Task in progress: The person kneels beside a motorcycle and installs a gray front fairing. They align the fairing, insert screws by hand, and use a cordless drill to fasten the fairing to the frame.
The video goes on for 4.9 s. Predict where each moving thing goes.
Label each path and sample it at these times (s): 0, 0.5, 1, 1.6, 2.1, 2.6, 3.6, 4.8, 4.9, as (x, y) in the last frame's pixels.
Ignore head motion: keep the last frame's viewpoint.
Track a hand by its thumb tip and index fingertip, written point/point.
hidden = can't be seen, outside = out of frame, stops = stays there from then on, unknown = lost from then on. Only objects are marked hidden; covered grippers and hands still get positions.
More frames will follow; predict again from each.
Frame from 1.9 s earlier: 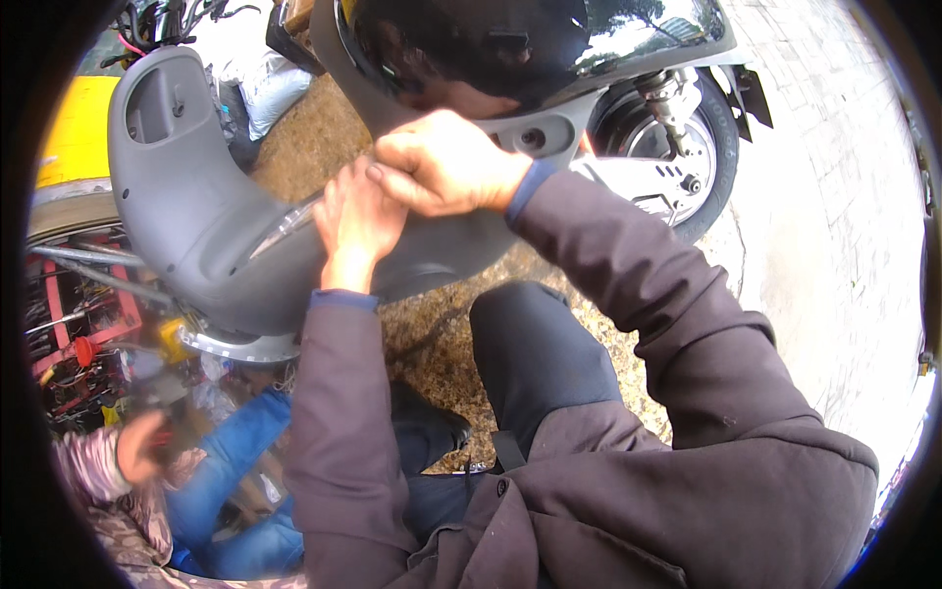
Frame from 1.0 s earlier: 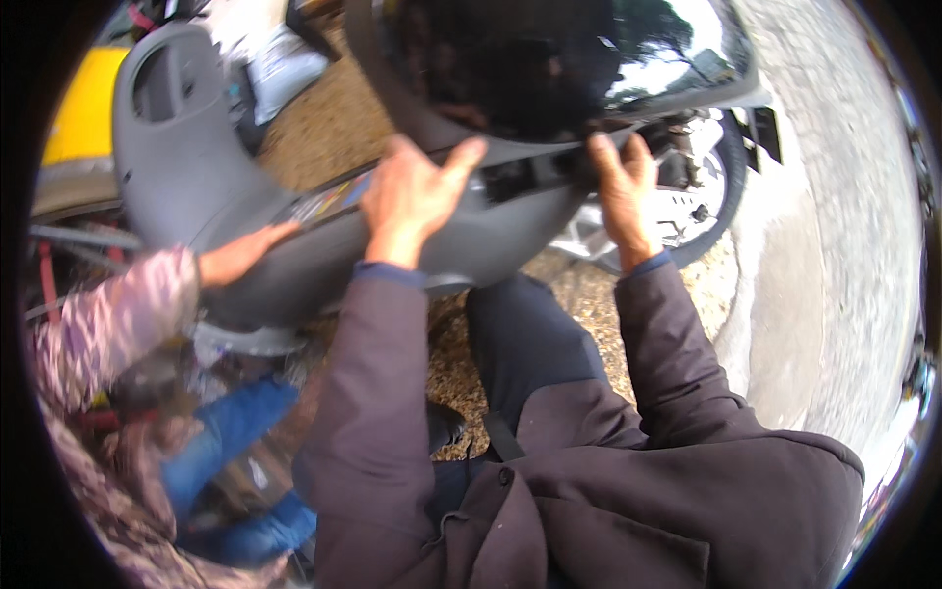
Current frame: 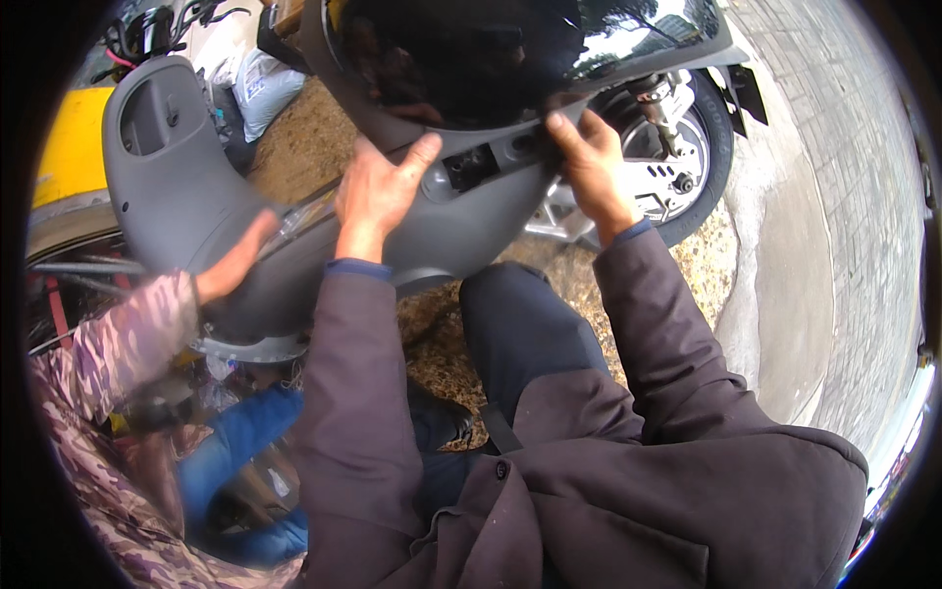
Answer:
gray plastic fairing: (297, 265) (295, 270) (300, 265) (308, 271) (308, 260) (306, 265) (265, 293) (282, 273) (283, 273)
left hand: (434, 142)/(374, 137) (451, 164)/(364, 144) (457, 157)/(372, 147) (450, 150)/(374, 146) (415, 177)/(376, 157) (438, 174)/(378, 156) (297, 229)/(290, 232) (228, 287)/(222, 289) (228, 287)/(222, 289)
right hand: (550, 113)/(545, 111) (555, 116)/(546, 112) (557, 114)/(551, 110) (522, 146)/(549, 160) (364, 243)/(386, 225) (429, 236)/(457, 227) (307, 231)/(331, 230) (237, 348)/(246, 338) (242, 350)/(251, 339)

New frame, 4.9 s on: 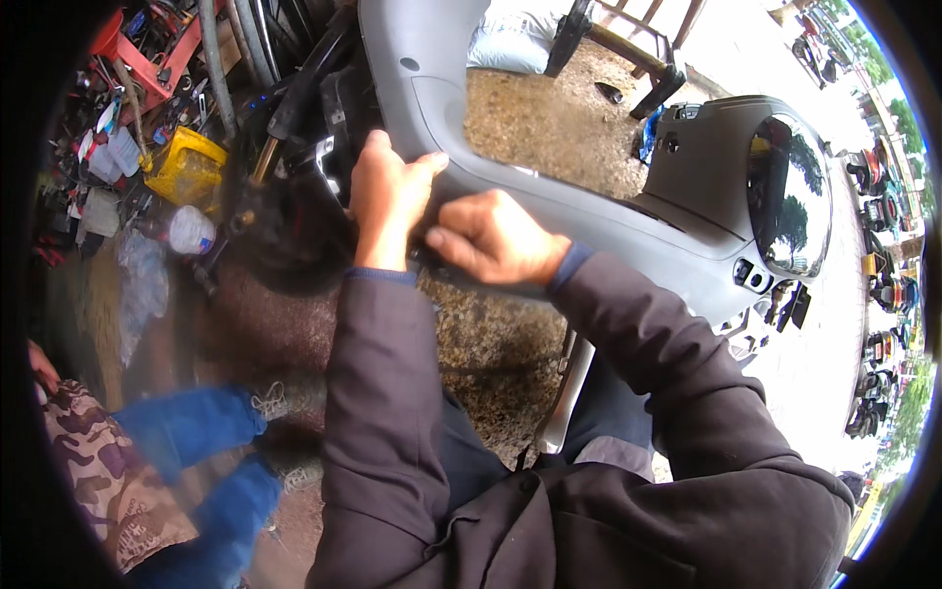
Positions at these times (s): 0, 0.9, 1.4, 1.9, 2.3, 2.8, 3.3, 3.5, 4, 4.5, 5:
gray plastic fairing: (559, 216) (531, 211) (539, 229) (554, 204) (553, 233) (547, 225) stops
left hand: (434, 156)/(403, 149) (387, 122)/(393, 104) (390, 111)/(385, 110) (540, 169)/(513, 174) (552, 162)/(526, 153) (376, 570)/(365, 563) (559, 531)/(562, 530) (557, 528)/(559, 527) (537, 555)/(540, 552) (497, 562)/(498, 558) (321, 512)/(324, 519)
right hand: (435, 247)/(459, 245) (395, 273)/(413, 266) (627, 218)/(646, 221) (616, 274)/(619, 268) (625, 229)/(639, 213) (606, 219)/(624, 171) (596, 175)/(611, 148) (598, 175)/(612, 156) (601, 196)/(613, 174) (608, 192)/(620, 173) (663, 178)/(660, 165)

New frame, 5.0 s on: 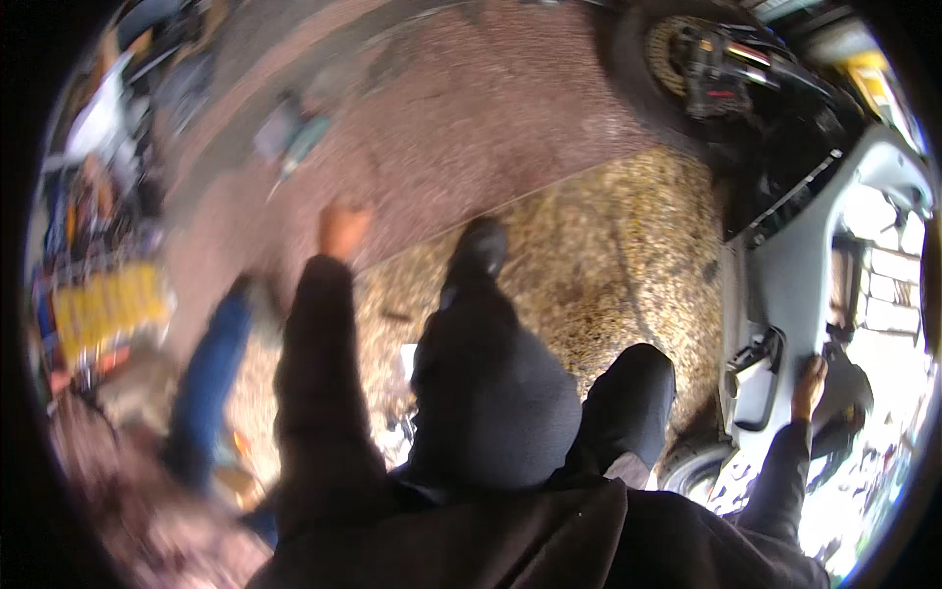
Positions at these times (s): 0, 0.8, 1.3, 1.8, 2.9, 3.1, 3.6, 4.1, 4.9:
teal and black cordless drill: (299, 143) (284, 117) (466, 1) (879, 363) (290, 489) (283, 567) outside outside (364, 556)
left hand: (364, 210)/(352, 218) (303, 145)/(291, 130) (415, 8)/outside (828, 270)/(844, 331) (721, 376)/(718, 363) (728, 372)/(720, 361) (732, 436)/(729, 435) (482, 413)/(489, 407) (462, 441)/(469, 435)
right hand: (813, 359)/(815, 353) (810, 373)/(809, 380) (803, 347)/(813, 359) (781, 361)/(799, 359) (290, 451)/(283, 451) (283, 528)/(278, 525) (397, 557)/(396, 562) (380, 557)/(380, 559) (366, 518)/(366, 519)

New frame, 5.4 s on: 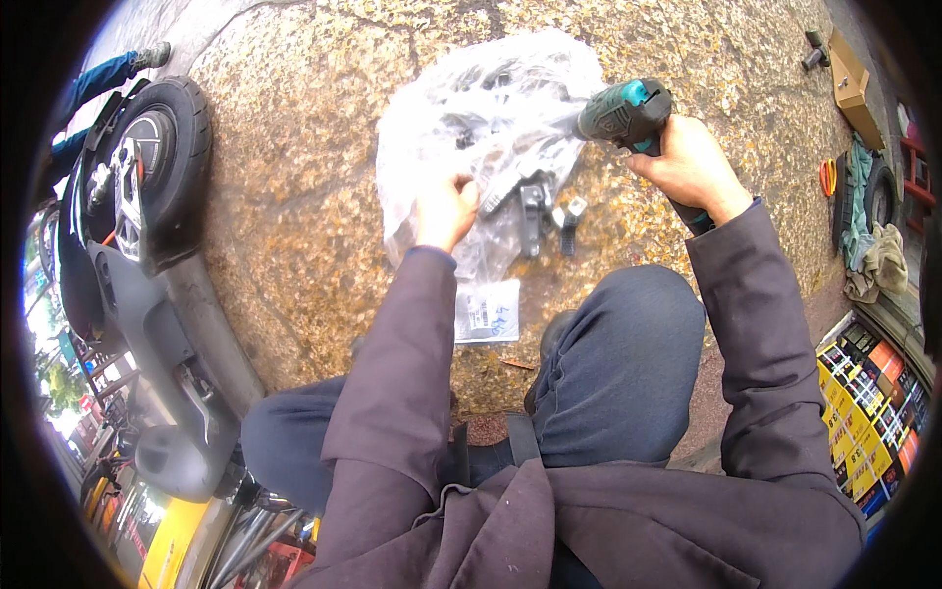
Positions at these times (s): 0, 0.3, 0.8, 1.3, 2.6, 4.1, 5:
teal and black cordless drill: (630, 118) (616, 115) (606, 115) (617, 118) (78, 273) (132, 191) (124, 171)
small metal screw: hidden hidden hidden hidden (104, 234) (100, 253) (83, 233)
left hand: (472, 185)/(468, 181) (472, 178)/(468, 174) (497, 148)/(496, 142) (513, 144)/(508, 134) (99, 236)/(100, 235) (101, 257)/(103, 249) (107, 252)/(117, 274)
right hand: (635, 158)/(648, 145) (633, 154)/(641, 139) (634, 151)/(637, 132) (634, 154)/(628, 128) (107, 326)/(109, 272) (132, 218)/(139, 220) (122, 194)/(127, 199)

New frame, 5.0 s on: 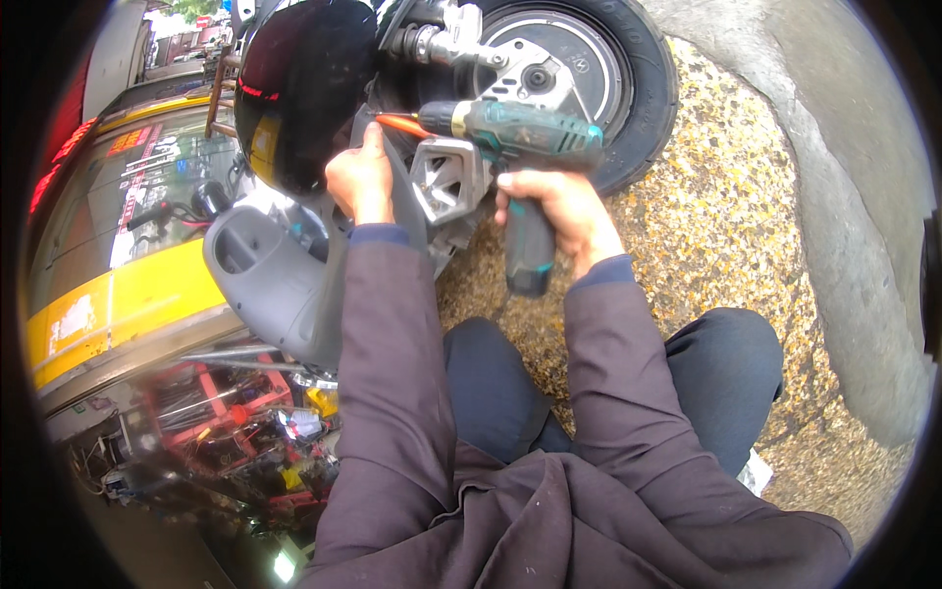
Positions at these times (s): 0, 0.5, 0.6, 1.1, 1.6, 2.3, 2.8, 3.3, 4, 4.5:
teal and black cordless drill: (530, 137) (524, 83) (523, 72) (531, 98) (533, 118) (535, 111) (594, 104) (616, 225) (714, 572) (648, 547)
left hand: (378, 124)/(370, 156) (384, 124)/(374, 154) (384, 123)/(375, 152) (383, 123)/(376, 151) (384, 122)/(379, 148) (341, 200)/(333, 206) (344, 256)/(338, 256) (367, 269)/(338, 256) (357, 271)/(344, 250) (335, 236)/(337, 219)
right hand: (503, 181)/(500, 185) (500, 128)/(496, 131) (501, 117)/(497, 123) (501, 152)/(495, 140) (499, 168)/(496, 149) (498, 169)/(497, 152) (522, 178)/(526, 155) (528, 327)/(535, 286) (668, 578)/(681, 573) (613, 553)/(629, 554)

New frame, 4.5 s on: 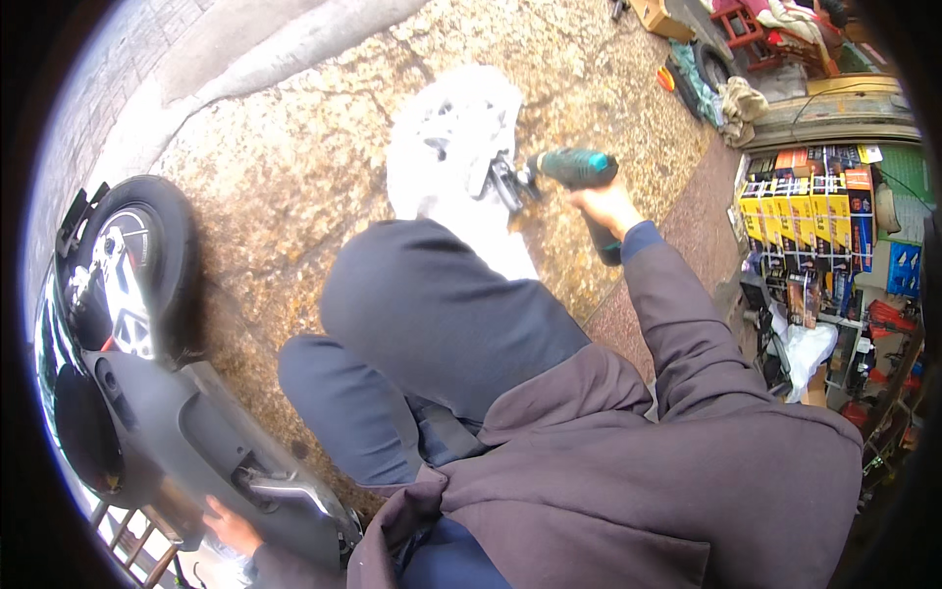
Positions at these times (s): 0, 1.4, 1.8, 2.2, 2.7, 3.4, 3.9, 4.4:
teal and black cordless drill: (580, 171) (471, 202) hidden hidden hidden hidden (465, 206) (493, 201)
small metal screw: hidden hidden hidden hidden (268, 271) (235, 360) hidden hidden
left hand: (217, 510)/(202, 499) (238, 527)/(228, 531) (213, 500)/(208, 502) (257, 276)/(269, 270) (254, 274)/(260, 274) (241, 361)/(249, 362) (244, 382)/(252, 384) (247, 374)/(258, 376)
right hand: (567, 197)/(570, 179) (426, 135)/(432, 134) (446, 105)/(446, 102) (336, 151)/(332, 147) (300, 219)/(287, 213) (445, 191)/(456, 177) (466, 246)/(487, 223) (489, 239)/(499, 226)

